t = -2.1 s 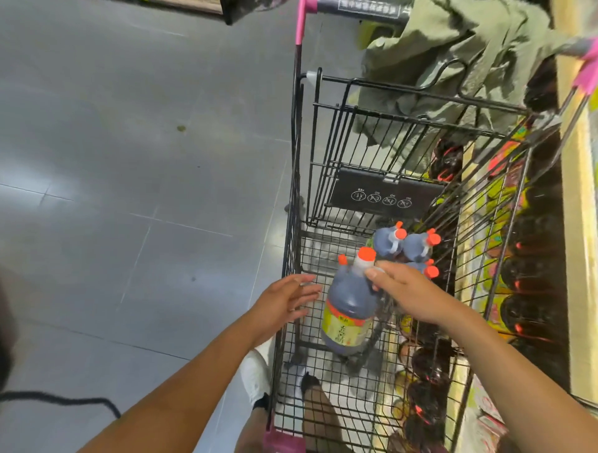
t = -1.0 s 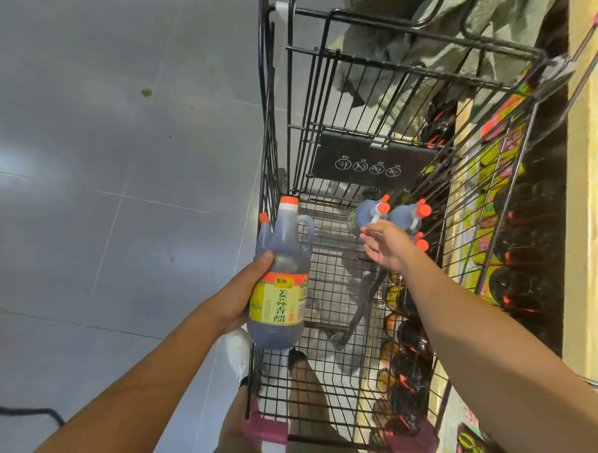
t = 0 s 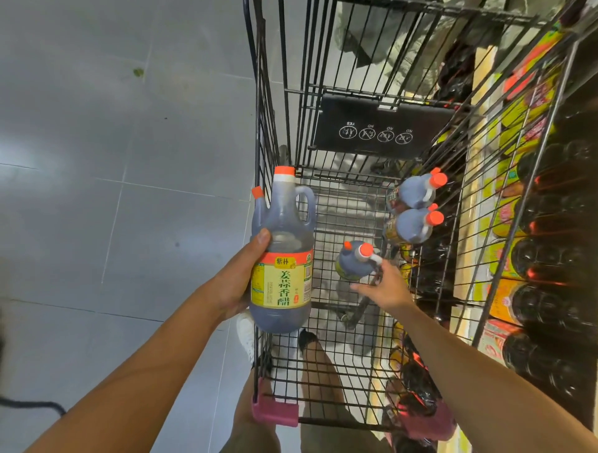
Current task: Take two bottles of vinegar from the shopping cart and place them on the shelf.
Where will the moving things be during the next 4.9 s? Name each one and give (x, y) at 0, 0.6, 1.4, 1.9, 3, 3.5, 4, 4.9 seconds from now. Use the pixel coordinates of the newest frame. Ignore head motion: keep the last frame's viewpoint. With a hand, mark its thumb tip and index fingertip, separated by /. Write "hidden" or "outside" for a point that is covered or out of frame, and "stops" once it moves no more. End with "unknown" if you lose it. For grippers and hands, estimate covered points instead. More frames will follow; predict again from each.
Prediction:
vinegar jug with pale yellow and red label: (282, 262) (283, 260) (268, 281) outside hidden hidden hidden hidden
vinegar jug with green label: (356, 261) (352, 249) (402, 297) outside hidden hidden hidden hidden
left hand: (276, 228)/(301, 240) (275, 228)/(300, 237) (272, 233)/(309, 257) outside unknown
right hand: (350, 287)/(368, 261) (339, 265)/(356, 236) (393, 318)/(415, 276) outside unknown

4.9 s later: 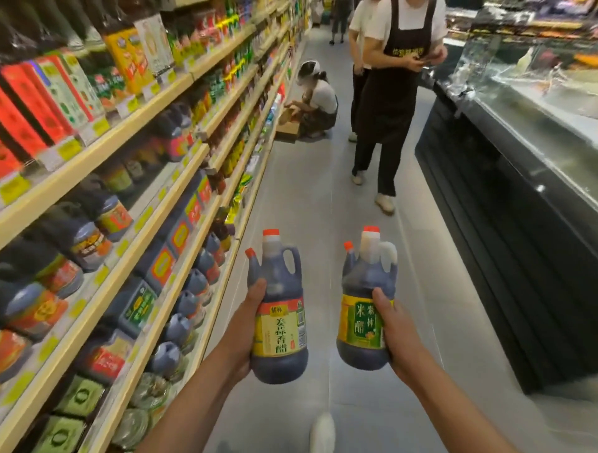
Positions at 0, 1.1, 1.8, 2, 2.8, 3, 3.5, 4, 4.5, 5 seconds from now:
vinegar jug with pale yellow and red label: (278, 315) (243, 153) (206, 171) (205, 182) (195, 200) (186, 209) (166, 223) (163, 221) (176, 198) (199, 178)
vinegar jug with green label: (366, 306) (287, 142) (215, 155) (208, 161) (183, 171) (162, 175) (130, 191) stops
left hand: (272, 291)/(283, 288) (234, 124)/(243, 139) (190, 143)/(200, 153) (187, 154)/(194, 165) (173, 175)/(183, 182) (163, 183)/(175, 191) (146, 202)/(156, 208) (143, 196)/(152, 208) (158, 172)/(167, 183) (181, 153)/(191, 160)
right hand: (372, 292)/(359, 290) (286, 131)/(284, 137) (211, 140)/(205, 153) (199, 141)/(192, 157) (182, 165)/(175, 173) (159, 169)/(154, 175) (128, 182)/(132, 188) (134, 194)/(136, 187) (161, 173)/(146, 169) (201, 156)/(202, 164)

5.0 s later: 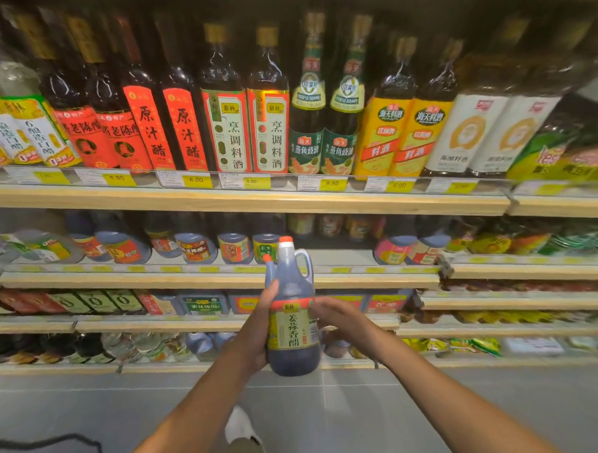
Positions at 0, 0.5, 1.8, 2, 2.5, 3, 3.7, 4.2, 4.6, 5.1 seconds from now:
vinegar jug with pale yellow and red label: (292, 314) (322, 315) (304, 248) (303, 250) (302, 244) (300, 244) (300, 244) hidden hidden hidden
left hand: (282, 279)/(308, 292) (315, 278)/(334, 294) (287, 260)/(299, 239) (286, 264)/(291, 241) (288, 267)/(299, 249) (278, 301)/(274, 283) (40, 376)/(41, 349) outside outside outside
right hand: (309, 305)/(304, 313) (321, 311)/(313, 313) (301, 248)/(308, 235) (298, 252)/(306, 236) (303, 258)/(312, 248) (300, 302)/(315, 275) (73, 365)/(87, 326) outside outside outside

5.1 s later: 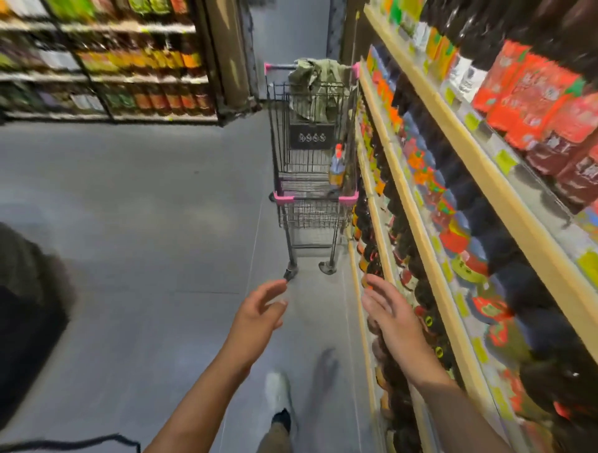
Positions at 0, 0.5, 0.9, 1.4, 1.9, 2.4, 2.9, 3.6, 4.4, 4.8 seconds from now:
vinegar jug with golden yellow label: (337, 169) (337, 169) (337, 169) (337, 169) (337, 169) (337, 169) (336, 167) (318, 159) (298, 162) (296, 163)
left hand: (283, 299)/(285, 282) (284, 186)/(288, 178) (294, 156)/(297, 151) (291, 135)/(294, 131) (295, 134)/(297, 134) (303, 150)/(305, 148) (303, 157)/(305, 154) (300, 150)/(303, 154) (290, 148)/(304, 154) (287, 148)/(301, 156)
right hand: (363, 297)/(363, 275) (331, 182)/(330, 186) (330, 153)/(331, 156) (325, 139)/(327, 144) (321, 145)/(325, 152) (330, 156)/(334, 162) (334, 163)/(335, 167) (327, 143)/(327, 146) (332, 154)/(331, 155) (331, 159)/(330, 155)

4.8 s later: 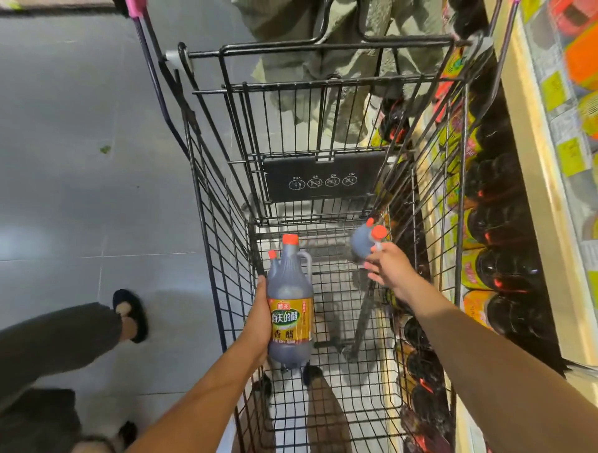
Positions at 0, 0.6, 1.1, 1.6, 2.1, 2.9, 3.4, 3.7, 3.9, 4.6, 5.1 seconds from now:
vinegar jug with golden yellow label: (291, 308) (284, 303) (283, 311) (282, 310) (280, 309) (259, 306) (331, 398) outside outside outside hidden
vinegar jug with dark brown label: (367, 240) (366, 326) (366, 325) (365, 322) (367, 311) (403, 348) outside outside outside hidden hidden
left hand: (264, 277)/(301, 295) (259, 277)/(290, 293) (258, 284)/(291, 300) (257, 284)/(292, 297) (252, 281)/(287, 298) (193, 288)/(266, 309) outside outside outside unknown
right hand: (372, 258)/(370, 250) (375, 346)/(380, 350) (355, 359)/(380, 326) (348, 342)/(369, 310) (354, 328)/(373, 296) (423, 439)/(398, 344) outside outside unknown

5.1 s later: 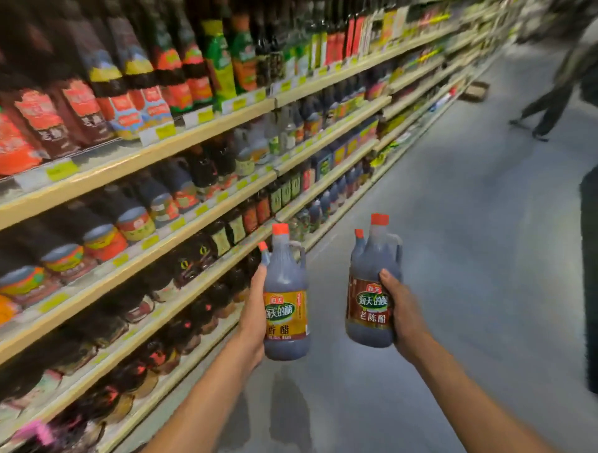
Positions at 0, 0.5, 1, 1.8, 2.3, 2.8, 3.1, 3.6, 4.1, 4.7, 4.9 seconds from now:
vinegar jug with golden yellow label: (285, 299) (386, 270) (399, 208) (453, 153) (457, 119) (466, 98) (456, 92) (424, 81) (405, 82) (405, 84) (402, 87)
vinegar jug with dark brown label: (373, 288) (468, 287) (467, 231) (497, 162) (490, 128) (493, 106) (481, 96) (442, 85) (411, 82) (409, 78) (400, 83)
left hand: (270, 263)/(294, 274) (380, 235)/(394, 251) (398, 181)/(407, 200) (448, 134)/(456, 148) (454, 103)/(461, 116) (462, 85)/(467, 94) (450, 79)/(456, 88) (419, 67)/(418, 78) (398, 72)/(396, 79) (398, 72)/(394, 79) (396, 76)/(392, 84)
right hand: (372, 274)/(365, 275) (476, 273)/(459, 275) (476, 217)/(466, 224) (522, 149)/(499, 158) (511, 115)/(489, 128) (509, 94)/(491, 107) (493, 84)/(478, 96) (450, 73)/(439, 84) (412, 71)/(406, 82) (412, 74)/(401, 83) (402, 80)/(393, 86)

